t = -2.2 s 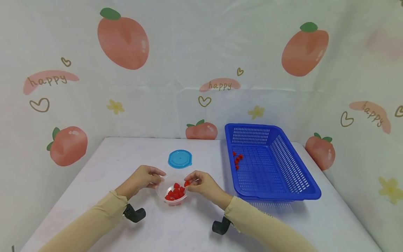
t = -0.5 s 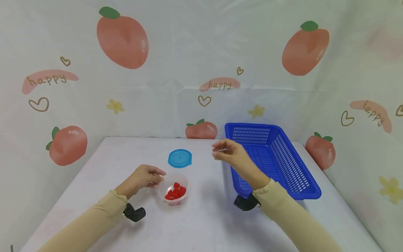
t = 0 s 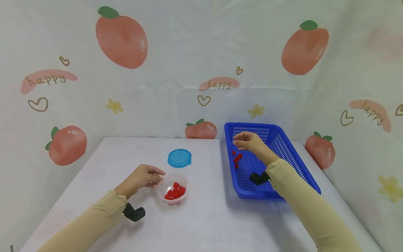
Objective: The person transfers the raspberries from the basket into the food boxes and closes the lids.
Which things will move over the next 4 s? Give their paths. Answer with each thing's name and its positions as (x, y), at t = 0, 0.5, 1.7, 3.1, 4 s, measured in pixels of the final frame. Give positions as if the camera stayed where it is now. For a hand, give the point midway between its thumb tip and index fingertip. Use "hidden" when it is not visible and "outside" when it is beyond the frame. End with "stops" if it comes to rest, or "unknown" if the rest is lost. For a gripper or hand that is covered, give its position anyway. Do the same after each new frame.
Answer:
red raspberry: (237, 166) (237, 166) (237, 166) (235, 140) (198, 160)
right hand: (232, 141) (234, 161) (235, 168) (233, 142) (195, 161)

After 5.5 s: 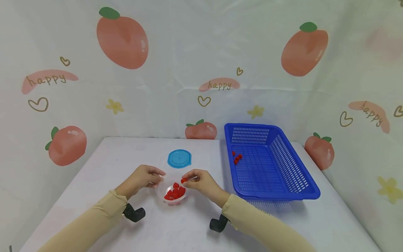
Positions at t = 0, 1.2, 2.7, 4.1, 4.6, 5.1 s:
red raspberry: (184, 181) (165, 193) stops
right hand: (180, 182) (180, 183) (239, 134) (240, 153) (239, 157) (239, 159)

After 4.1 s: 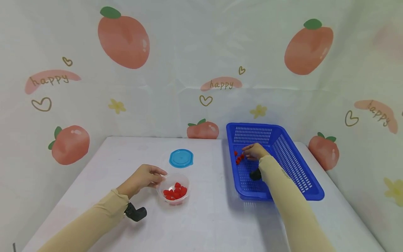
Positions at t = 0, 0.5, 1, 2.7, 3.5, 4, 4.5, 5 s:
red raspberry: (242, 156) (242, 156) (242, 156) (227, 137) (195, 169) (187, 180) stops
right hand: (242, 153) (241, 157) (241, 159) (227, 137) (193, 169) (185, 181) (183, 184) (183, 184)

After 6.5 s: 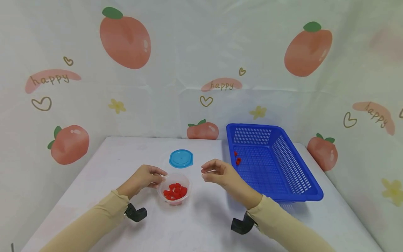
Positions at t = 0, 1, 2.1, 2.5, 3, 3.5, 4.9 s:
red raspberry: (239, 160) (239, 160) (239, 160) (239, 160) (240, 160) (243, 148) (212, 156)
right hand: (200, 173) (241, 134) (239, 160) (238, 162) (239, 162) (241, 150) (210, 157)

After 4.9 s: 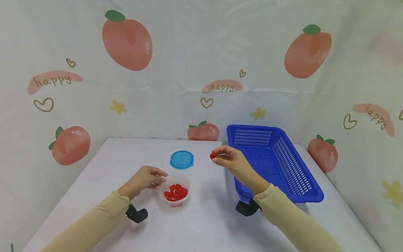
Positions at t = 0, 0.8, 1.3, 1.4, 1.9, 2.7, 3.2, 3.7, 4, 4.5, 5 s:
red raspberry: (213, 156) (188, 181) (187, 184) (187, 184) (186, 185) hidden hidden hidden hidden hidden hidden
right hand: (211, 158) (185, 183) (183, 186) (183, 186) (183, 188) (183, 187) (193, 179) (229, 143) (238, 136) (240, 143) (237, 158)

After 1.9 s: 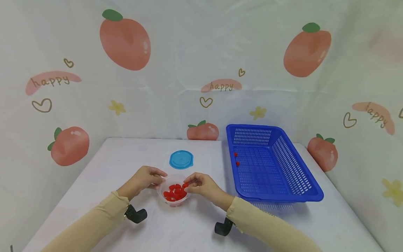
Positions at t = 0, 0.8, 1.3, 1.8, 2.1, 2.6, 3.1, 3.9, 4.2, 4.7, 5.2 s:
red raspberry: (237, 164) (237, 164) (237, 164) (237, 164) (237, 164) (237, 164) (237, 164) (238, 163) (238, 163) (238, 157) (241, 140)
right hand: (183, 188) (183, 187) (193, 179) (228, 143) (238, 135) (239, 143) (236, 157) (235, 165) (235, 166) (236, 159) (239, 141)

